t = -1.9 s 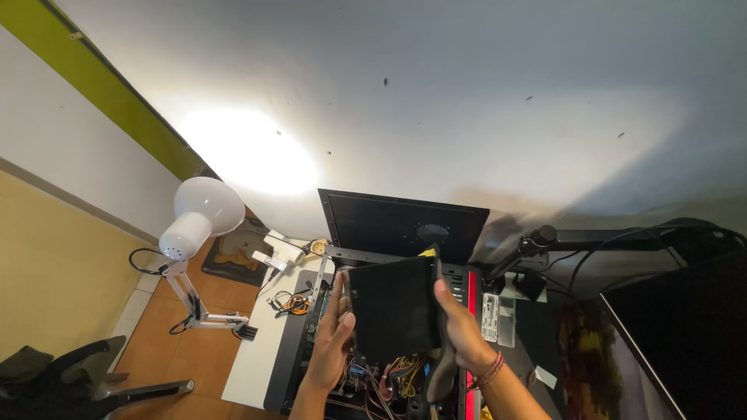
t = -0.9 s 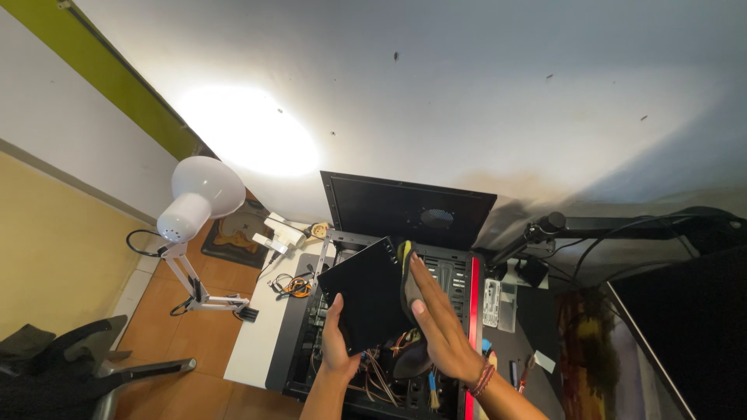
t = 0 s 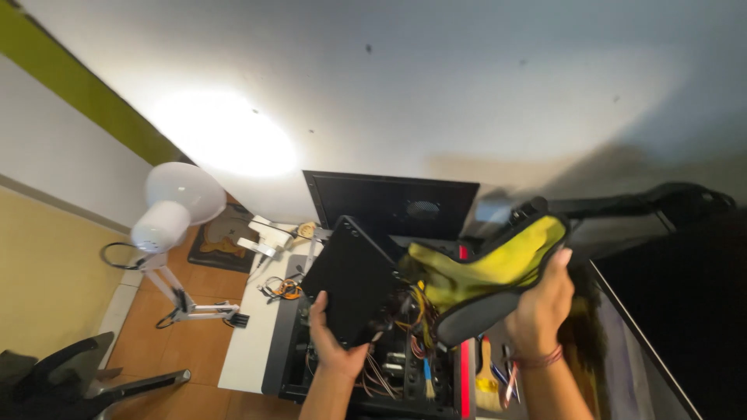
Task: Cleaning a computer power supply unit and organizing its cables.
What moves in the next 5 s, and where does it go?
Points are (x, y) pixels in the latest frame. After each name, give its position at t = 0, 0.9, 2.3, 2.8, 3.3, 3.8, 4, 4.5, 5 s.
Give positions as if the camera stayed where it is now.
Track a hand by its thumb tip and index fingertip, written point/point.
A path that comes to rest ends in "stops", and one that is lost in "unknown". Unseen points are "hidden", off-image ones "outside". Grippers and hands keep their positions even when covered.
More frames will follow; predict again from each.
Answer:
black power supply unit with cables: (353, 281) (360, 288) (404, 296) (395, 286) (382, 287) (382, 299) (385, 300) (395, 326) (400, 339)
gray and yellow cleaning cloth: (484, 278) (518, 271) (508, 281) stops
red toothbrush: (511, 383) (511, 383) (511, 383) (511, 383) (511, 383) (533, 331) (540, 316) (381, 271) (293, 327)
left hand: (323, 293)/(347, 277) (324, 296)/(340, 280) (407, 329)/(351, 257) (398, 327)/(350, 265) (394, 325)/(337, 270) (390, 339)/(333, 279) (391, 337)/(335, 278) (400, 361)/(348, 299) (397, 380)/(354, 310)
right hand: (566, 251)/(537, 231) (528, 284)/(536, 268) (448, 272)/(413, 246) (487, 263)/(467, 262) (516, 363)/(521, 376) (512, 360)/(518, 365) (521, 347)/(528, 349) (486, 287)/(482, 298) (388, 324)/(413, 272)

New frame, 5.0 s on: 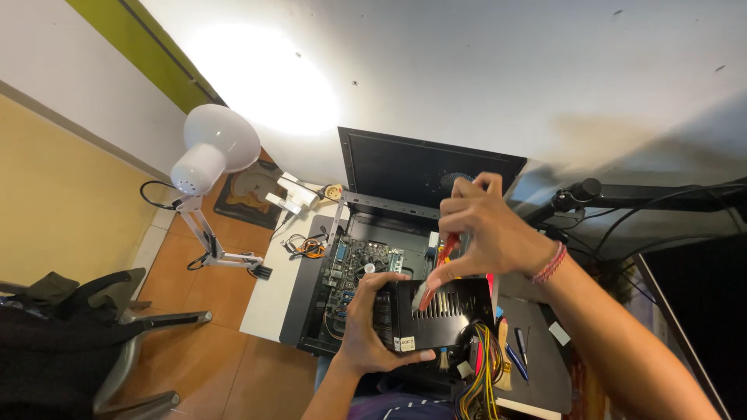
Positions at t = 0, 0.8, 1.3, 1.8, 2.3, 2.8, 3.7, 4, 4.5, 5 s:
black power supply unit with cables: (441, 313) (410, 291) (392, 287) (378, 279) (366, 279) (361, 284) (369, 285) (375, 284) (374, 279) (376, 275)
red toothbrush: (439, 264) (298, 163) (215, 105) (168, 78) (111, 50) (56, 58) (207, 153) (238, 162) (259, 152) (275, 133)
left hand: (433, 351)/(398, 278) (388, 321)/(378, 247) (365, 312)/(368, 237) (348, 304)/(360, 234) (337, 306)/(349, 231) (334, 304)/(344, 230) (345, 313)/(345, 237) (349, 314)/(346, 240) (351, 309)/(346, 235) (351, 307)/(348, 232)
right hand: (434, 296)/(464, 249) (388, 263)/(425, 229) (373, 258)/(414, 231) (364, 248)/(409, 224) (357, 249)/(402, 224) (351, 255)/(400, 237) (379, 260)/(421, 233) (384, 254)/(427, 231) (393, 253)/(432, 227) (403, 252)/(442, 226)

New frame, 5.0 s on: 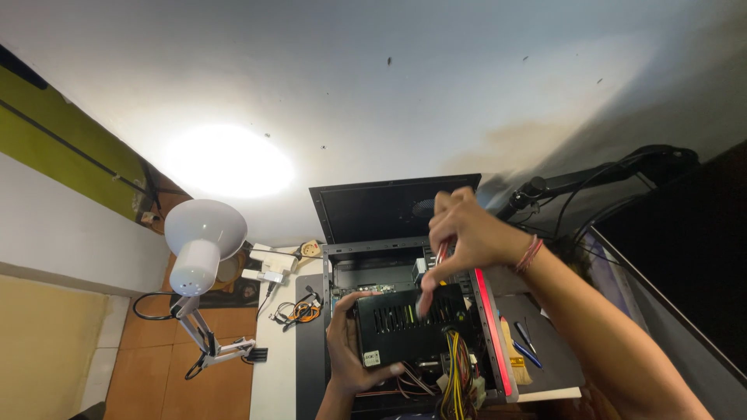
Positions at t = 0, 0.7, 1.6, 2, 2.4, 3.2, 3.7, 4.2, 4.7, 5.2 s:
black power supply unit with cables: (412, 325) (412, 330) (411, 327) (409, 325) (409, 326) (400, 312) (411, 311) (435, 305) (437, 301) (440, 314)
red toothbrush: (438, 264) (449, 273) (460, 270) (460, 266) (464, 273) (502, 236) (544, 323) (527, 352) (531, 347) (537, 341)
small yellow brush: (443, 284) (443, 284) (443, 284) (443, 284) (443, 284) (443, 284) (443, 284) (443, 284) (443, 284) (475, 274)
left hand: (403, 365)/(368, 293) (405, 364)/(370, 292) (402, 358)/(367, 289) (403, 359)/(368, 291) (402, 358)/(367, 289) (395, 351)/(357, 288) (410, 344)/(369, 284) (440, 334)/(390, 278) (443, 333)/(388, 278) (441, 346)/(390, 284)
right hand: (433, 296)/(454, 260) (443, 298)/(465, 266) (450, 292)/(472, 264) (455, 288)/(476, 262) (454, 292)/(477, 266) (505, 236)/(515, 244) (538, 338)/(538, 338) (522, 376)/(529, 367) (516, 317)/(524, 311) (466, 298)/(466, 290)

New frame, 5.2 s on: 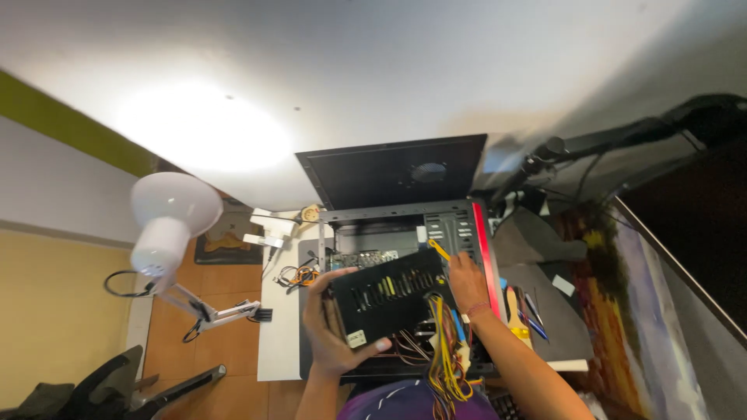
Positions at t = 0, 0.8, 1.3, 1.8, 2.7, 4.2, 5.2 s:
black power supply unit with cables: (390, 300) (363, 307) (360, 299) (363, 301) (367, 304) (365, 307) (363, 312)
small yellow brush: (441, 251) (386, 290) (372, 275) (377, 280) (393, 276) (397, 271) (371, 286)
left hand: (388, 334)/(338, 269) (360, 340)/(327, 274) (362, 331)/(325, 271) (360, 338)/(326, 273) (362, 342)/(331, 276) (363, 343)/(327, 276) (372, 348)/(330, 278)
right hand: (452, 266)/(453, 258) (362, 303)/(358, 294) (352, 292)/(343, 282) (360, 295)/(351, 288) (371, 284)/(360, 281) (371, 285)/(373, 272) (338, 308)/(344, 301)

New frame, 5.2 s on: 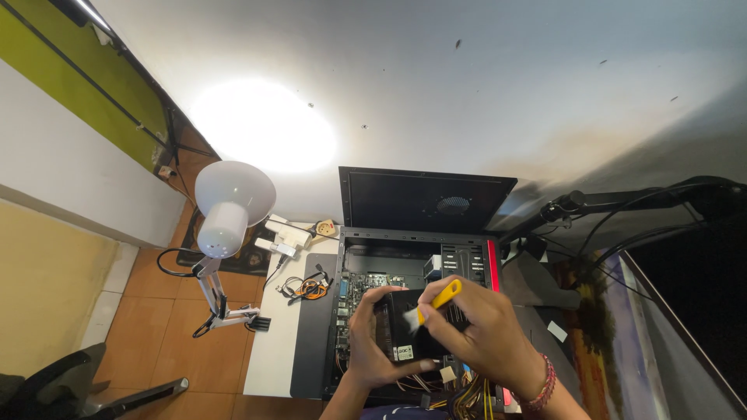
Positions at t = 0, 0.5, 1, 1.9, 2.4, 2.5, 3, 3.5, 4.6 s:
small yellow brush: (435, 302) (432, 303) (440, 302) (452, 295) (445, 303) (446, 297) (465, 296) (445, 308) (455, 298)
right hand: (422, 314)/(426, 308) (422, 314)/(424, 308) (433, 308)/(434, 301) (444, 298)/(446, 292) (432, 314)/(436, 309) (438, 303)/(441, 297) (454, 299)/(456, 293) (440, 310)/(441, 305) (449, 302)/(451, 296)

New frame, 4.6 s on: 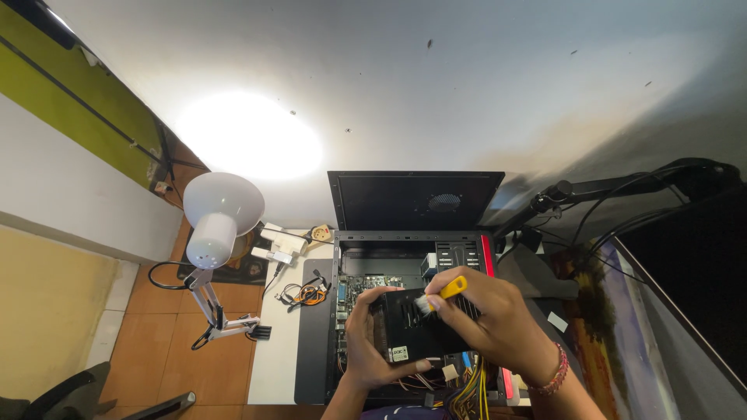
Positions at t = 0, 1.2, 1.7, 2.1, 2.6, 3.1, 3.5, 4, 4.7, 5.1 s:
black power supply unit with cables: (425, 325) (428, 325) (430, 320) (423, 311) (411, 295) (396, 299) (393, 295) (411, 308) (417, 306) (421, 304)
small yellow brush: (442, 294) (442, 291) (483, 259) hidden hidden hidden (491, 307) (461, 299) (453, 297) (469, 284)
left hand: (427, 359)/(393, 288) (425, 361)/(390, 288) (424, 358)/(388, 286) (429, 347)/(384, 283) (394, 326)/(352, 269) (376, 313)/(342, 273) (379, 304)/(348, 295) (411, 332)/(363, 290) (423, 331)/(371, 289) (426, 326)/(372, 285)
right hand: (437, 299)/(439, 292) (423, 335)/(419, 289) (453, 256)/(452, 263) (467, 294)/(439, 299) (451, 298)/(436, 280) (425, 319)/(436, 300) (479, 309)/(465, 296) (449, 293)/(446, 294) (439, 298)/(445, 292) (456, 276)/(459, 274)

